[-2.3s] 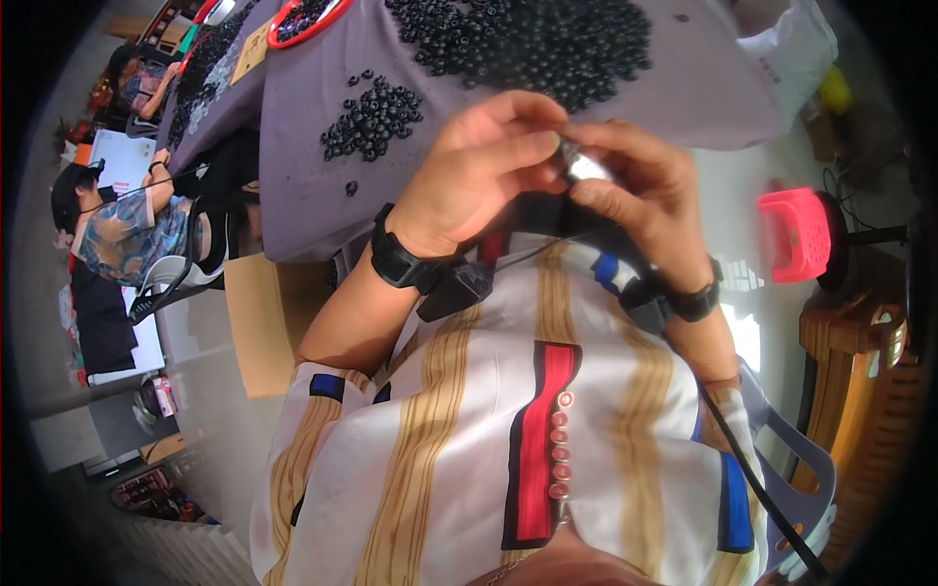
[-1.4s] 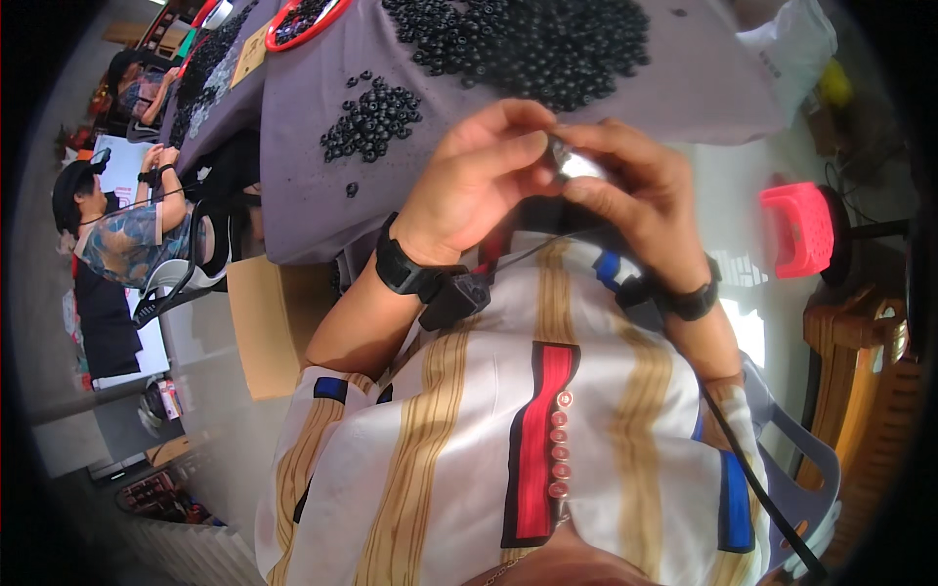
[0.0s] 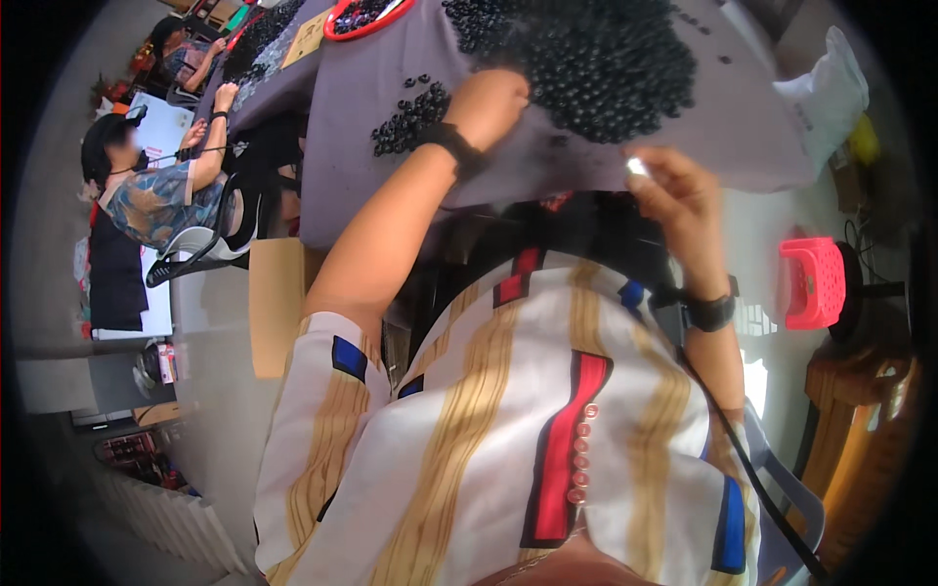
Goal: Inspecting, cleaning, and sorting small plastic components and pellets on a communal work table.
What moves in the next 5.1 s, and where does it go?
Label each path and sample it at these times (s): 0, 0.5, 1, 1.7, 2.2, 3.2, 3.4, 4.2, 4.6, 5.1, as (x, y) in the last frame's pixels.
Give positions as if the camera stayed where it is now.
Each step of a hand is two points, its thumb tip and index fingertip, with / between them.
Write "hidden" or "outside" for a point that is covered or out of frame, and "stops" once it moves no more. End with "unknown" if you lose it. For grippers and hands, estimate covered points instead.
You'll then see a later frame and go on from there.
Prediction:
small silver flashlight: (639, 170) (626, 170) (626, 178) (717, 135) (699, 139) (669, 158) (646, 182) (637, 174) (656, 165) (622, 193)
small black bead: hidden hidden (598, 133) hidden hidden hidden (607, 152) (606, 158) (596, 138) (609, 163)
left hand: (521, 97)/(521, 89) (522, 103)/(518, 90) (561, 129)/(582, 128) (616, 173)/(623, 156) (610, 235)/(617, 222) (619, 204)/(628, 201) (596, 148)/(612, 146) (594, 152)/(605, 147) (581, 128)/(597, 125) (587, 144)/(599, 142)
right hand: (634, 176)/(628, 153) (622, 180)/(616, 159) (621, 187)/(623, 146) (714, 142)/(711, 122) (695, 146)/(692, 129) (665, 166)/(660, 145) (644, 189)/(639, 151) (633, 188)/(634, 150) (645, 182)/(653, 138) (612, 211)/(618, 158)

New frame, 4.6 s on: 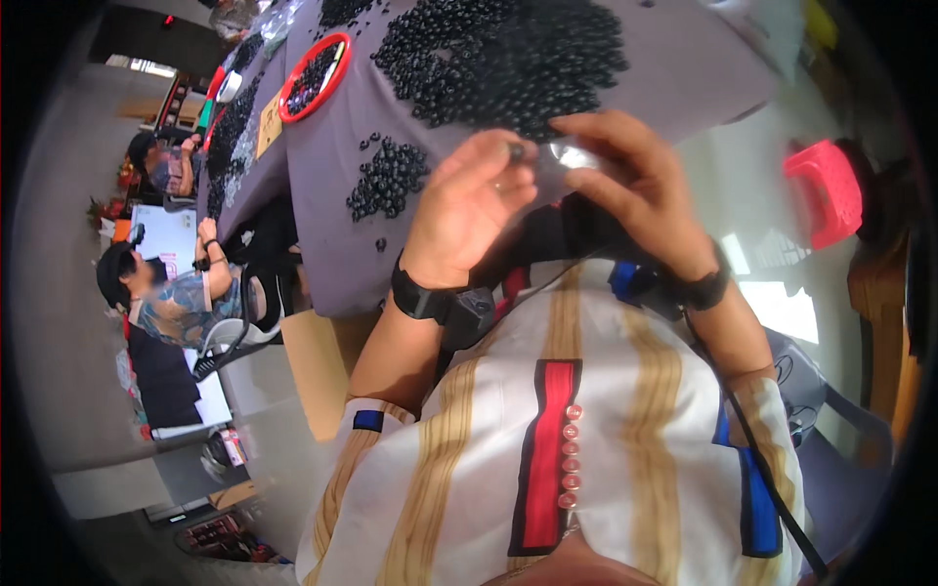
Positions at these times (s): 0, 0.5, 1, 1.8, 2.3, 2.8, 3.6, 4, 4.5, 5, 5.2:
small silver flashlight: (576, 157) (551, 198) (553, 190) (554, 202) (549, 197) (553, 204) (583, 146) (576, 152) (565, 173) (565, 183) (562, 189)
small black bead: (516, 151) (524, 176) (518, 173) (522, 189) (525, 195) (530, 194) hidden hidden hidden hidden hidden
left hand: (497, 149)/(514, 138) (496, 168)/(510, 160) (494, 172)/(504, 169) (502, 188)/(511, 171) (507, 186)/(527, 163) (510, 188)/(529, 165) (460, 139)/(460, 131) (479, 134)/(470, 127) (528, 166)/(534, 150) (506, 159)/(523, 138) (514, 162)/(525, 139)
right hand: (572, 178)/(563, 131) (546, 219)/(537, 166) (547, 215)/(530, 157) (549, 226)/(530, 176) (546, 218)/(527, 185) (550, 221)/(533, 187) (580, 151)/(569, 133) (573, 159)/(565, 142) (564, 188)/(545, 153) (562, 202)/(545, 149) (560, 206)/(541, 151)

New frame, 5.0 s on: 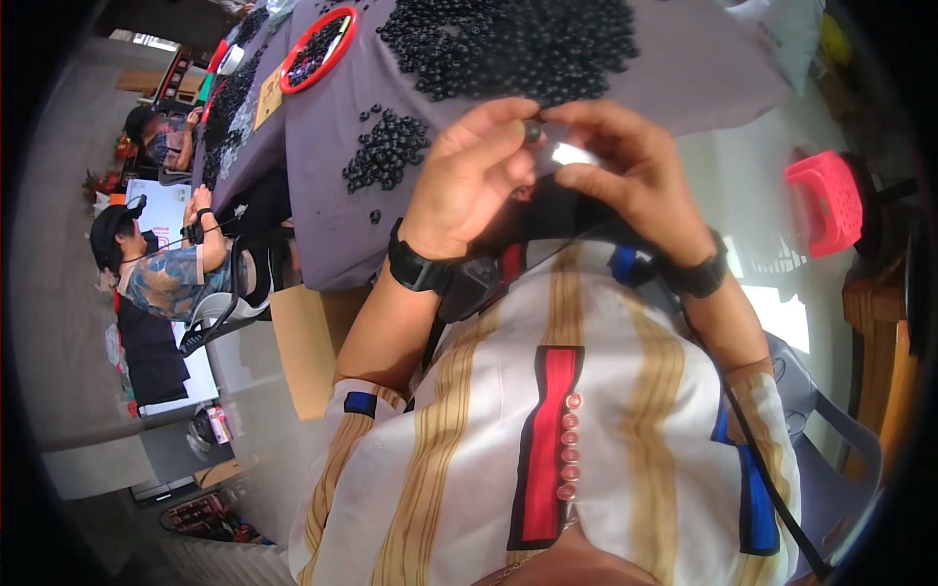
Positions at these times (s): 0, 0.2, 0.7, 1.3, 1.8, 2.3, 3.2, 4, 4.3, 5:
small silver flashlight: (573, 155) (570, 161) (570, 158) (569, 166) (568, 161) (616, 107) (585, 125) (568, 142) (568, 149) (566, 152)
small black bead: (532, 132) (542, 142) (543, 151) (544, 150) (546, 151) (399, 120) hidden hidden hidden hidden
small black bead: (514, 133) (514, 133) (514, 133) (514, 133) (514, 133) (514, 133) (519, 127) (534, 117) (544, 126) (541, 134)
left hand: (513, 128)/(532, 109) (521, 131)/(534, 110) (527, 142)/(543, 119) (523, 137)/(544, 120) (527, 145)/(547, 124) (393, 121)/(393, 113) (515, 133)/(512, 121) (510, 116)/(531, 108) (520, 122)/(538, 111) (519, 126)/(533, 110)
right hand: (569, 174)/(554, 120) (567, 178)/(550, 121) (567, 179)/(548, 141) (564, 189)/(546, 140) (564, 186)/(544, 147) (613, 117)/(607, 99) (582, 135)/(573, 116) (561, 157)/(552, 98) (565, 168)/(550, 110) (561, 168)/(550, 121)

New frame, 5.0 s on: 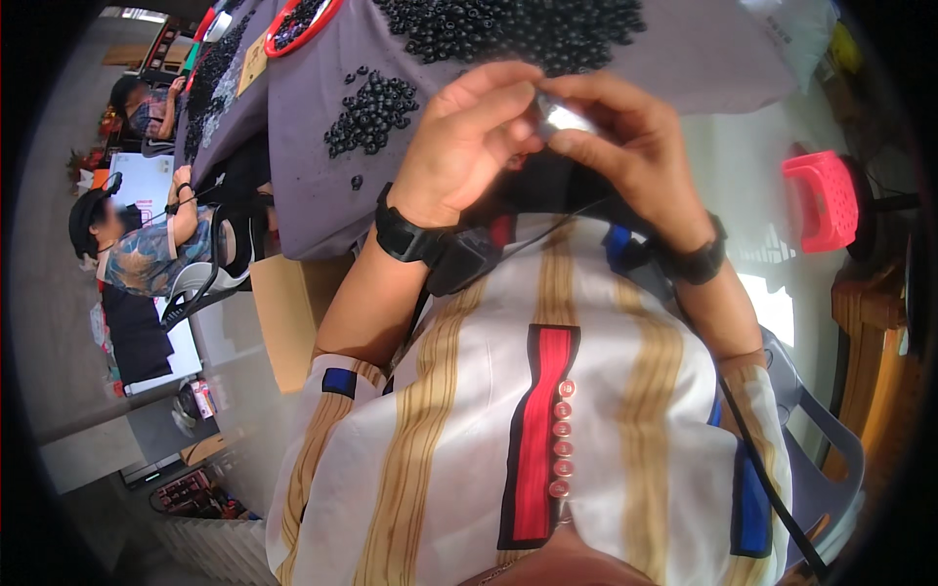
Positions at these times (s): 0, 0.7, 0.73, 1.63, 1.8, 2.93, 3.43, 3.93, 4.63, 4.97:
small silver flashlight: (569, 122) (569, 134) (569, 133) (591, 94) (585, 101) (566, 124) (561, 134) (564, 127) (568, 135) (601, 91)
small black bead: (541, 101) (546, 113) (546, 113) (382, 81) hidden hidden hidden hidden hidden hidden
small black bead: hidden hidden hidden hidden hidden (517, 90) (534, 107) (541, 119) (545, 128) (404, 90)
left hand: (518, 90)/(534, 74) (530, 95)/(555, 78) (529, 95)/(554, 78) (387, 82)/(384, 73) (397, 77)/(396, 62) (500, 82)/(525, 78) (516, 97)/(519, 77) (523, 108)/(529, 81) (524, 116)/(535, 99) (404, 85)/(402, 81)
right hand: (562, 139)/(554, 87) (565, 157)/(550, 99) (565, 156)/(550, 99) (588, 108)/(576, 88) (585, 112)/(574, 92) (565, 143)/(560, 97) (556, 154)/(542, 94) (564, 153)/(542, 108) (566, 151)/(548, 122) (599, 107)/(585, 81)

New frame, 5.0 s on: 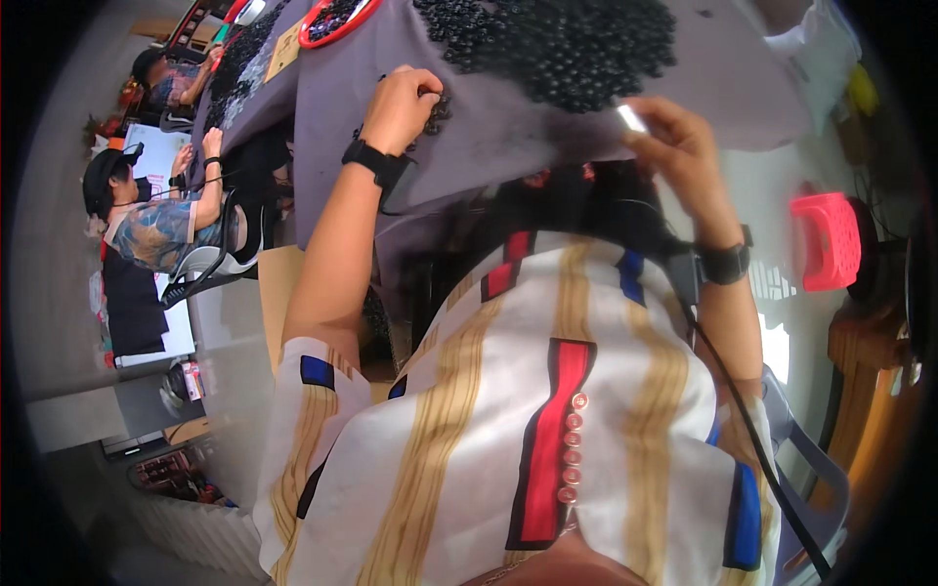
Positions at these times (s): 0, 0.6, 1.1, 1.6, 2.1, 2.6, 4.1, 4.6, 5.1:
small silver flashlight: (632, 120) (608, 132) (596, 131) (602, 139) (597, 142) (600, 153) (594, 148) stops
small black bead: hidden hidden (560, 105) (557, 109) (563, 113) (573, 139) (568, 131) stops
left hand: (440, 92)/(438, 88) (469, 72)/(467, 64) (544, 103)/(562, 93) (539, 107)/(558, 91) (545, 109)/(566, 93) (556, 128)/(574, 105) (546, 128)/(564, 106) (543, 128)/(560, 107) (550, 134)/(565, 108)
right hand: (628, 135)/(617, 109) (614, 146)/(600, 121) (607, 152)/(591, 115) (600, 152)/(596, 118) (592, 155)/(592, 133) (596, 174)/(584, 130) (591, 162)/(575, 125) (582, 164)/(570, 125) (591, 168)/(576, 131)

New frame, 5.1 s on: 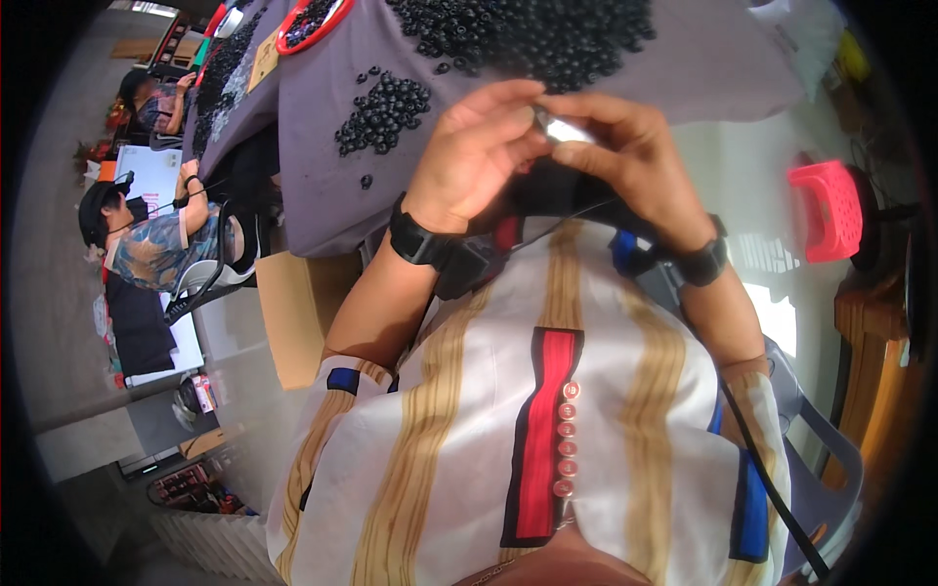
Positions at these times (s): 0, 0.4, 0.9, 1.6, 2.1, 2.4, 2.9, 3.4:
small silver flashlight: (567, 132) (609, 86) (593, 102) (574, 122) (573, 129) (572, 132) (573, 139) (573, 145)
small black bead: (539, 114) (416, 77) hidden hidden hidden hidden hidden hidden
small black bead: (443, 67) (443, 67) (443, 64) (525, 90) (541, 114) (546, 126) stops
left hand: (522, 117)/(536, 89) (413, 78)/(412, 75) (441, 67)/(437, 64) (503, 91)/(526, 72) (521, 113)/(535, 83) (527, 123)/(541, 86) stops
right hand: (568, 148)/(548, 111) (607, 96)/(595, 73) (591, 112)/(577, 88) (569, 142)/(562, 95) (568, 151)/(550, 99) (566, 148)/(547, 112) (569, 164)/(548, 114) (568, 169)/(545, 116)

